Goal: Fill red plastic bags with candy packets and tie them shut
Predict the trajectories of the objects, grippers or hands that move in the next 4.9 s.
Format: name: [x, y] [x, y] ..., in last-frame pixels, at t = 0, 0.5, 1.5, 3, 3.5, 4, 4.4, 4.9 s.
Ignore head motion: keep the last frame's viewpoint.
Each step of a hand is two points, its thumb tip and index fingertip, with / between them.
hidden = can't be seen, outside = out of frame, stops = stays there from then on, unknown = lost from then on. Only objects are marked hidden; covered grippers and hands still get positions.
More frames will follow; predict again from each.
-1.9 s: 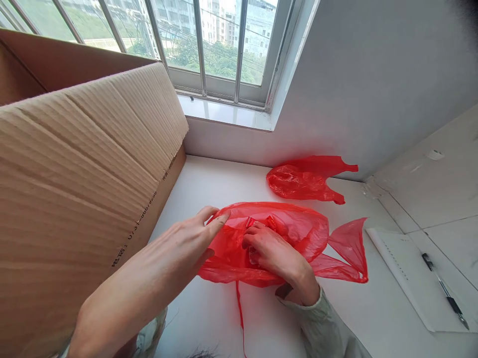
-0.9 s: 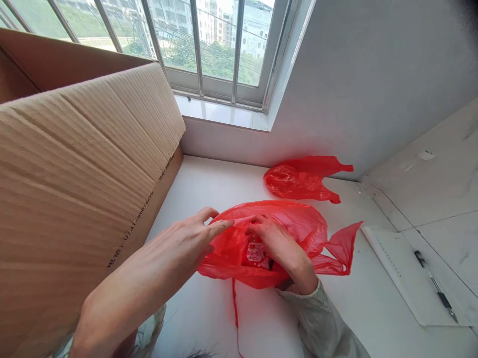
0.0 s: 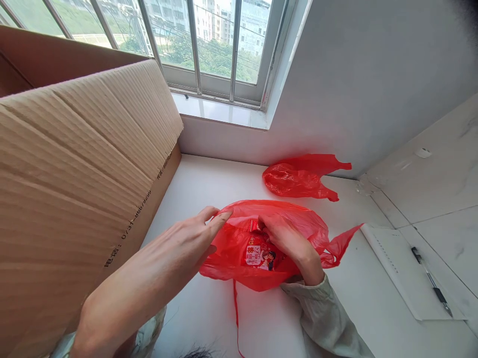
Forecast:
red plastic bag: [261, 246] [262, 243] [263, 249] [264, 242] [256, 247] [243, 257] [243, 258] [261, 229]
bunch of red candy packets: [259, 251] [259, 250] [264, 255] [270, 243] [267, 240] [259, 259] [256, 257] [250, 228]
left hand: [207, 243]/[226, 220] [210, 247]/[229, 206] [222, 221]/[224, 220] [172, 194]/[186, 180] [196, 204]/[190, 213] [200, 217]/[190, 197] [190, 248]/[202, 235] [177, 207]/[191, 206]
right hand: [271, 231]/[257, 225] [269, 232]/[254, 235] [318, 243]/[325, 207] [371, 216]/[369, 194] [393, 221]/[387, 198] [372, 226]/[364, 207] [315, 248]/[307, 228] [312, 217]/[315, 219]

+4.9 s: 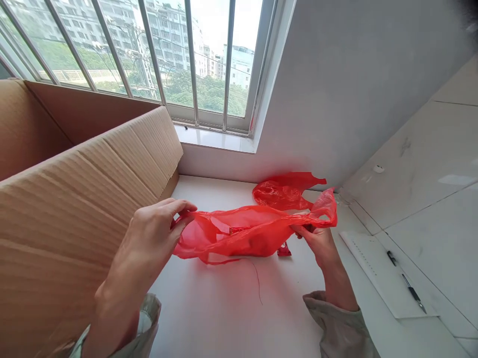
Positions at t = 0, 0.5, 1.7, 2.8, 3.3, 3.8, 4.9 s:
bunch of red candy packets: [239, 231] hidden [249, 237] hidden hidden hidden hidden
left hand: [186, 216]/[195, 216] [186, 209]/[194, 208] [216, 224]/[206, 200] [205, 265]/[206, 205] [197, 210]/[202, 217] [203, 223]/[197, 194] [207, 247]/[190, 195]
right hand: [291, 224]/[294, 226] [299, 220]/[300, 223] [298, 224]/[298, 228] [300, 228]/[299, 222] [305, 221]/[306, 217] [299, 223]/[298, 217] [268, 247]/[271, 253]

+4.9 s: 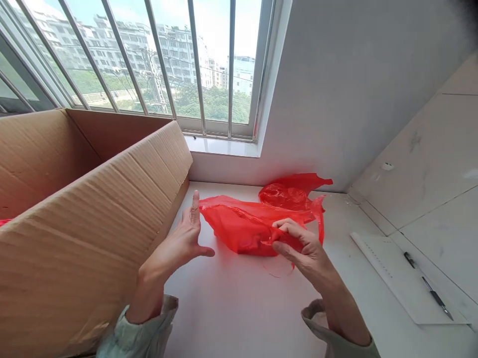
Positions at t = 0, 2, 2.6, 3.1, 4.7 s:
red plastic bag: [250, 227] [263, 238] [264, 238] [262, 244] [266, 248]
left hand: [217, 244]/[200, 197] [237, 241]/[237, 234] [225, 209]/[224, 226] [241, 224]/[231, 224] [252, 217]/[255, 221]
right hand: [271, 242]/[275, 248] [303, 206]/[301, 206] [311, 204]/[304, 206] [291, 217]/[292, 210] [287, 209]/[278, 220]

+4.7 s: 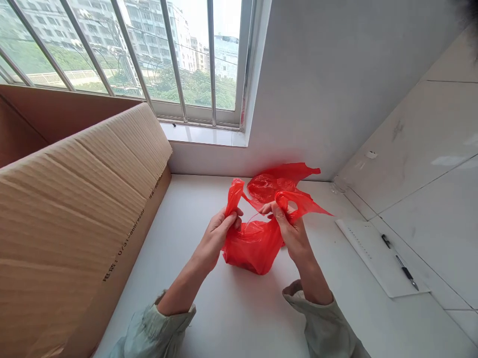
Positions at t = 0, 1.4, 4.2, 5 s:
red plastic bag: [252, 246] [233, 260] [231, 249] [228, 249]
left hand: [237, 213]/[240, 217] [232, 215]/[228, 240] [243, 227]/[238, 249] [235, 214]/[243, 224]
right hand: [274, 203]/[265, 215] [245, 246]/[238, 220] [261, 220]/[270, 238] [264, 230]/[277, 248]

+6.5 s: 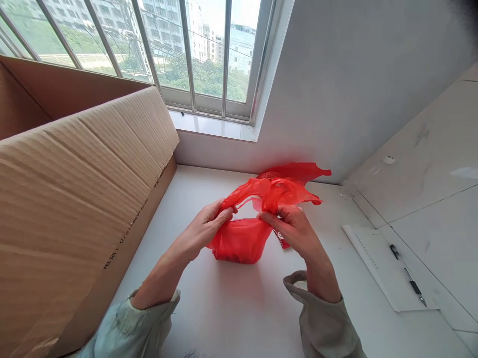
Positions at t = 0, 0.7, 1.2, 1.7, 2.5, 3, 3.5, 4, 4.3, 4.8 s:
red plastic bag: [240, 239] [243, 252] [238, 250] [249, 246] [236, 270] [232, 257] [241, 251] [241, 246] [244, 245] [244, 252]
left hand: [238, 209]/[232, 221] [236, 245]/[240, 251] [247, 222]/[249, 229] [250, 211]/[245, 222] [258, 226]/[245, 250] [256, 236]/[252, 233] [248, 246]/[239, 247] [240, 220]/[244, 223] [239, 222]/[244, 220] [246, 219]/[244, 217]
right hand: [258, 215]/[273, 230] [255, 226]/[245, 228] [267, 216]/[263, 228] [277, 218]/[274, 226] [261, 234]/[251, 228] [256, 259]/[254, 269] [248, 228]/[236, 225] [248, 216]/[238, 219] [249, 215]/[244, 222] [246, 226]/[241, 228]

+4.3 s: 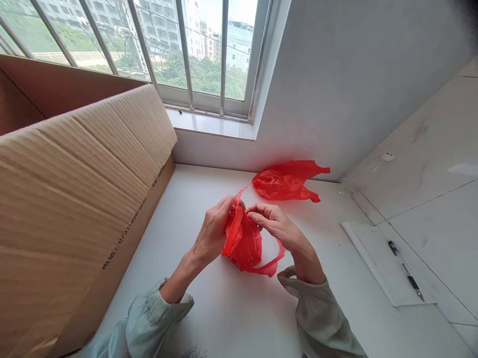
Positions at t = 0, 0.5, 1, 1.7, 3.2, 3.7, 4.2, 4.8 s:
red plastic bag: [243, 244] [243, 251] [241, 242] [240, 241] [244, 236] [243, 236] [242, 238] [218, 243]
left hand: [238, 220]/[243, 219] [245, 217]/[243, 215] [240, 217]/[240, 213] [238, 219]/[250, 216] [219, 222]/[225, 233] [221, 238]/[229, 240] [224, 224]/[221, 236] [215, 273]/[215, 262]
right hand: [248, 214]/[243, 221] [245, 224]/[240, 226] [245, 220]/[244, 224] [264, 221]/[263, 225] [271, 220]/[270, 222] [269, 218]/[260, 213] [263, 219]/[255, 217] unknown

